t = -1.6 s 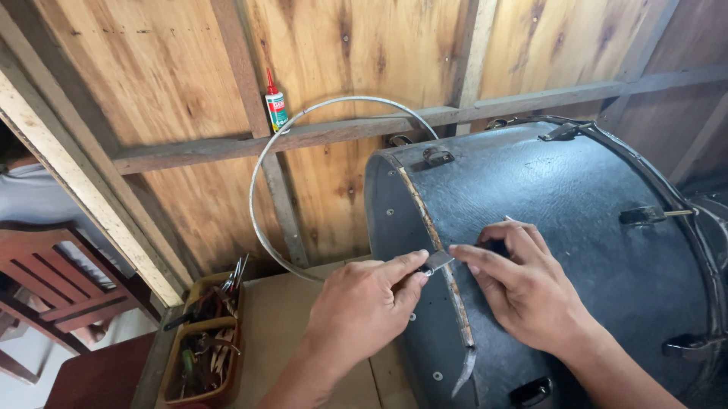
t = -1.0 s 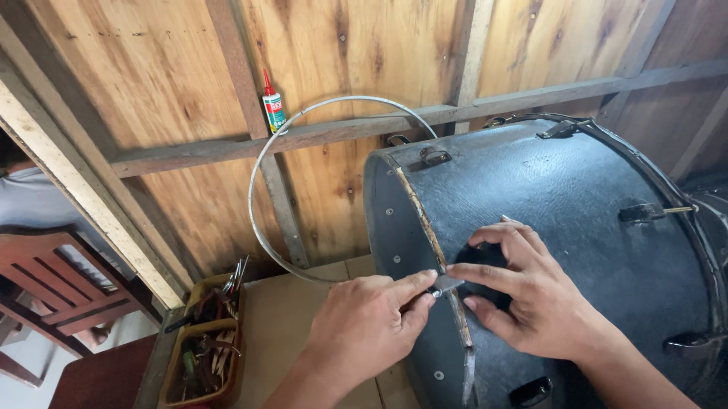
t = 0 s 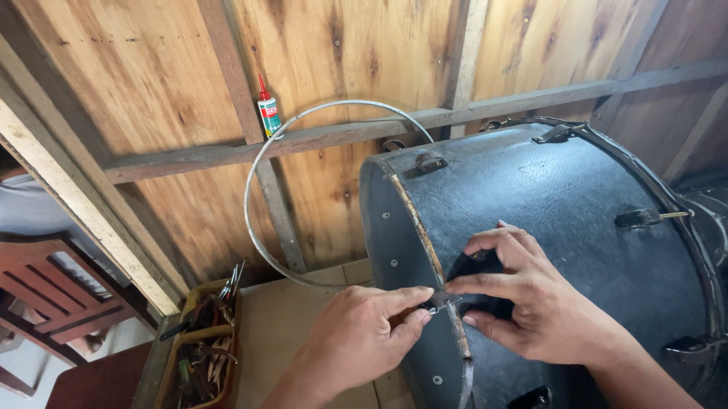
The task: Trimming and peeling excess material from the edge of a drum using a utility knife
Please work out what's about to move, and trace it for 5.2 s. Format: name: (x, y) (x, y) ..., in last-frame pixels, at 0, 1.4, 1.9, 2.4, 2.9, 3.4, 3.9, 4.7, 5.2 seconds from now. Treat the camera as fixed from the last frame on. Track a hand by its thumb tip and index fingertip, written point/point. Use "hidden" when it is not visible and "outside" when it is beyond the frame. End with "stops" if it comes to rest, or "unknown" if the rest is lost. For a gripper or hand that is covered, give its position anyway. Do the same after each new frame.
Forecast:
yellow utility knife: (430, 307) (435, 315) (438, 322) (438, 327) (438, 334) (436, 339) (437, 359) (438, 346) (423, 356)
left hand: (427, 320)/(435, 299) (430, 330)/(436, 296) (431, 337)/(436, 305) (432, 341)/(438, 312) (432, 347)/(439, 316) (429, 352)/(435, 321) (428, 374)/(434, 339) (432, 362)/(436, 324) (412, 364)/(417, 332)
right hand: (466, 319)/(450, 300) (472, 348)/(451, 299) (472, 349)/(456, 312) (475, 349)/(461, 315) (483, 344)/(459, 316) (484, 336)/(457, 316) stops

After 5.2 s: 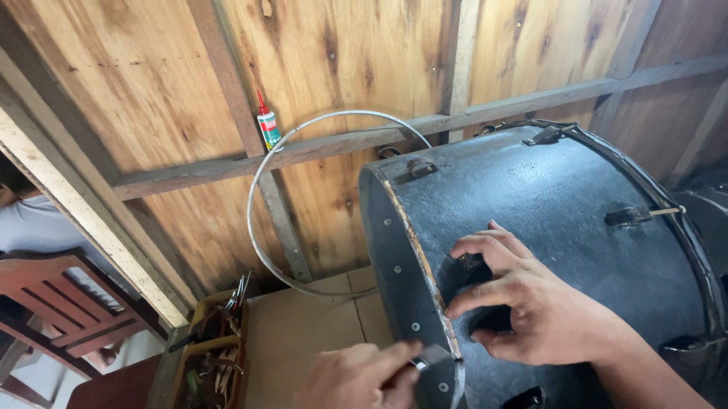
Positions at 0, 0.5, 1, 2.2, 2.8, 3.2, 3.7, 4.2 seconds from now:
yellow utility knife: (419, 362) (368, 336) (309, 324) (358, 383) (359, 343) (351, 341) (348, 357) (348, 365)
large dark blue drum: (546, 260) (543, 261) (506, 248) stops
thin gray strip of drum wrap: (458, 386) (458, 386) (354, 331) (326, 284) (323, 277) (334, 274) stops
left hand: (408, 371)/(413, 338) (400, 347)/(382, 319) (339, 331)/(323, 308) (370, 397)/(354, 344) (355, 403)/(349, 337) (346, 392)/(341, 339) (356, 367)/(345, 343) (358, 371)/(345, 349)
right hand: (477, 339)/(449, 322) (416, 317)/(406, 296) (372, 355)/(362, 326) (332, 268)/(346, 264) (325, 263)/(350, 261) (325, 261)/(340, 265) stops

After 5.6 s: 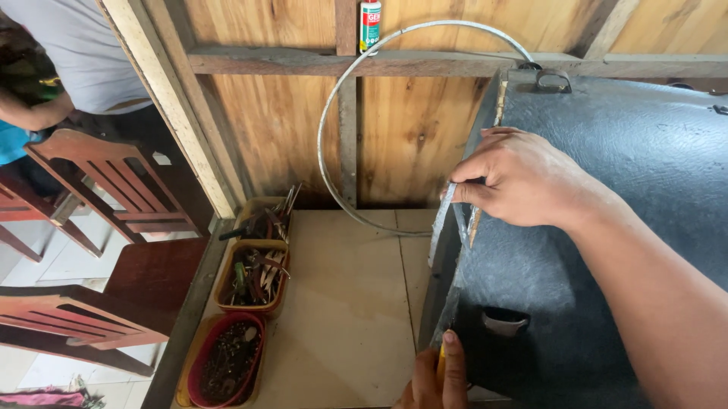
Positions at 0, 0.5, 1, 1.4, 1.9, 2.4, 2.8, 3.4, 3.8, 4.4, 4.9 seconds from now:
yellow utility knife: (442, 352) (452, 298) (458, 278) (458, 283) (450, 330) (442, 351) (447, 319) (457, 350) (455, 310) (463, 295) (459, 307)
thin gray strip of drum wrap: (442, 211) (428, 219) (425, 216) (428, 215) (426, 217) (426, 213) (425, 214) (426, 247) (418, 231) (416, 225) (414, 221)
left hand: (454, 350)/(449, 331) (437, 355)/(445, 303) (446, 349)/(454, 289) (450, 343)/(460, 291) (452, 346)/(458, 306) (451, 348)/(449, 326) (433, 360)/(446, 327) (457, 371)/(448, 331) (445, 338)/(444, 304) (460, 336)/(449, 291) (446, 344)/(444, 301)
right hand: (448, 193)/(456, 194) (441, 198)/(451, 205) (441, 199)/(445, 208) (439, 201)/(456, 205) (441, 198)/(447, 207) (436, 198)/(457, 204) (443, 196)/(448, 207) (439, 232)/(476, 238) (435, 212)/(468, 229) (433, 207)/(464, 223) (433, 201)/(466, 221)

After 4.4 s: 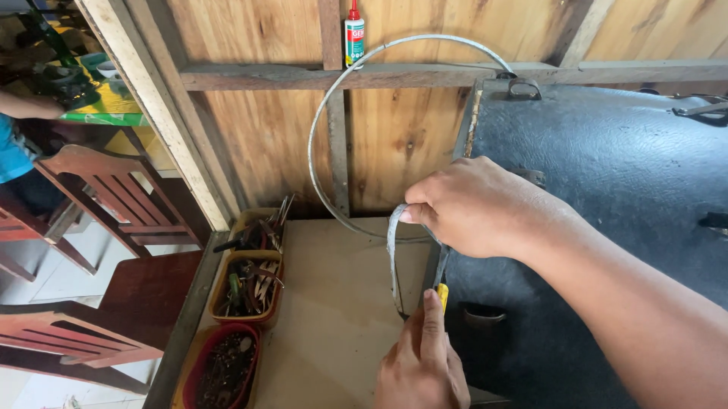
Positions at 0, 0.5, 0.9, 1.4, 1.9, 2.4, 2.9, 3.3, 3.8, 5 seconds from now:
yellow utility knife: (441, 295) (440, 307) (438, 323) (433, 334) (435, 333) (433, 341) (432, 318) (397, 316) (411, 250) (372, 252)
thin gray strip of drum wrap: (392, 229) (391, 225) (392, 224) (392, 222) (363, 257) (376, 221) (390, 221) (434, 233) (452, 326) (432, 278)
left hand: (440, 335)/(428, 291) (428, 344)/(425, 302) (435, 344)/(422, 317) (423, 357)/(418, 328) (428, 359)/(423, 329) (427, 369)/(423, 323) (430, 359)/(428, 307) (383, 343)/(390, 303) (411, 260)/(418, 235) (379, 259)/(379, 241)
right hand: (407, 211)/(438, 226) (408, 206)/(439, 224) (407, 205)/(440, 223) (407, 202)/(445, 222) (388, 248)/(406, 253) (390, 210)/(426, 216) (401, 210)/(442, 219) (453, 238)/(462, 247) (471, 320)/(470, 309) (442, 271)/(448, 269)

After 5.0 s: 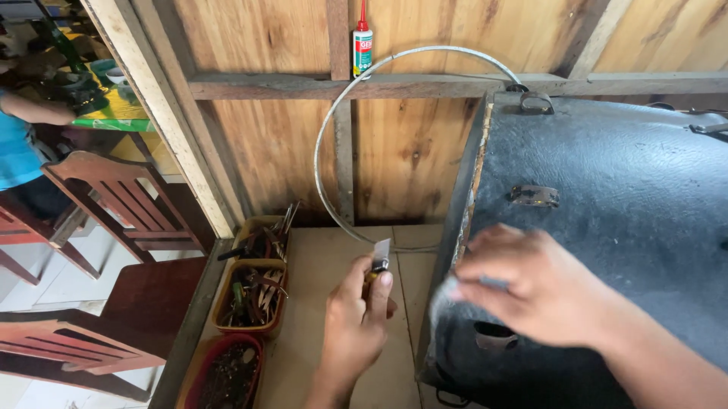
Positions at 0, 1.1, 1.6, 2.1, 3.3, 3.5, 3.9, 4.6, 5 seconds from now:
yellow utility knife: (377, 269) (414, 350) (414, 344) (413, 303) (402, 395) (400, 384) (398, 380) (409, 374) (417, 369)
large dark blue drum: (611, 251) (618, 262) (628, 269) (623, 260) (623, 268) (625, 270) (604, 267) (590, 284) (590, 284)
thin gray strip of drum wrap: (439, 300) (401, 239) (406, 201) (407, 150) (432, 260) (436, 267) (426, 277) (414, 294) (413, 293)
left hand: (384, 278)/(383, 257) (443, 360)/(422, 358) (445, 359)/(423, 350) (450, 314)/(423, 319) (421, 375)/(411, 382) (411, 368)/(403, 384) (415, 385)/(398, 376) outside/(401, 384) outside/(404, 383)
right hand: (449, 293)/(455, 291) (415, 226)/(431, 224) (417, 190)/(430, 189) (422, 134)/(427, 143) (452, 231)/(460, 240) (448, 249)/(453, 247) (427, 260)/(417, 257) (412, 277)/(405, 280) (412, 271)/(402, 274)

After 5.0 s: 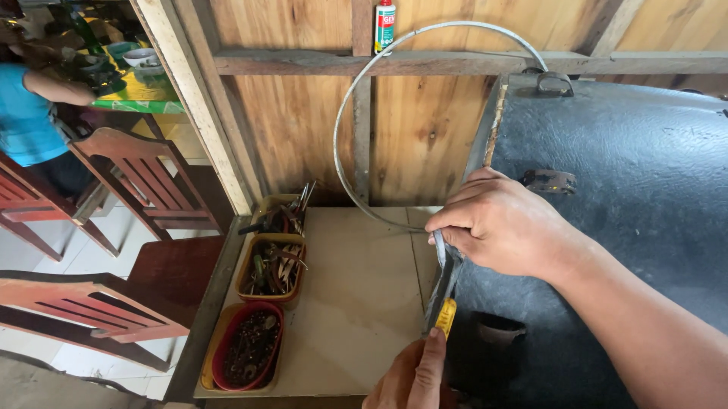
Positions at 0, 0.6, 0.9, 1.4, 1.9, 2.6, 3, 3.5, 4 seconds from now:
yellow utility knife: (445, 318) (447, 327) (444, 335) (439, 349) (433, 347) (442, 325) (440, 336) (434, 348) (431, 335)
thin gray strip of drum wrap: (440, 250) (439, 249) (438, 248) (438, 249) (435, 253) (430, 251) (425, 250) (423, 250) (417, 248)
left hand: (443, 356)/(433, 329) (452, 363)/(443, 339) (443, 357)/(436, 372) (435, 367)/(433, 390) (423, 357)/(425, 378) (444, 363)/(432, 334) (435, 352)/(429, 364) (427, 362)/(430, 388) (434, 380)/(425, 348)
right hand: (440, 229)/(430, 233) (438, 230)/(429, 232) (440, 228)/(429, 232) (439, 228)/(428, 231) (433, 231)/(427, 241) (427, 230)/(425, 234) (424, 231)/(421, 235) (424, 225)/(423, 232) (423, 222)/(424, 230)

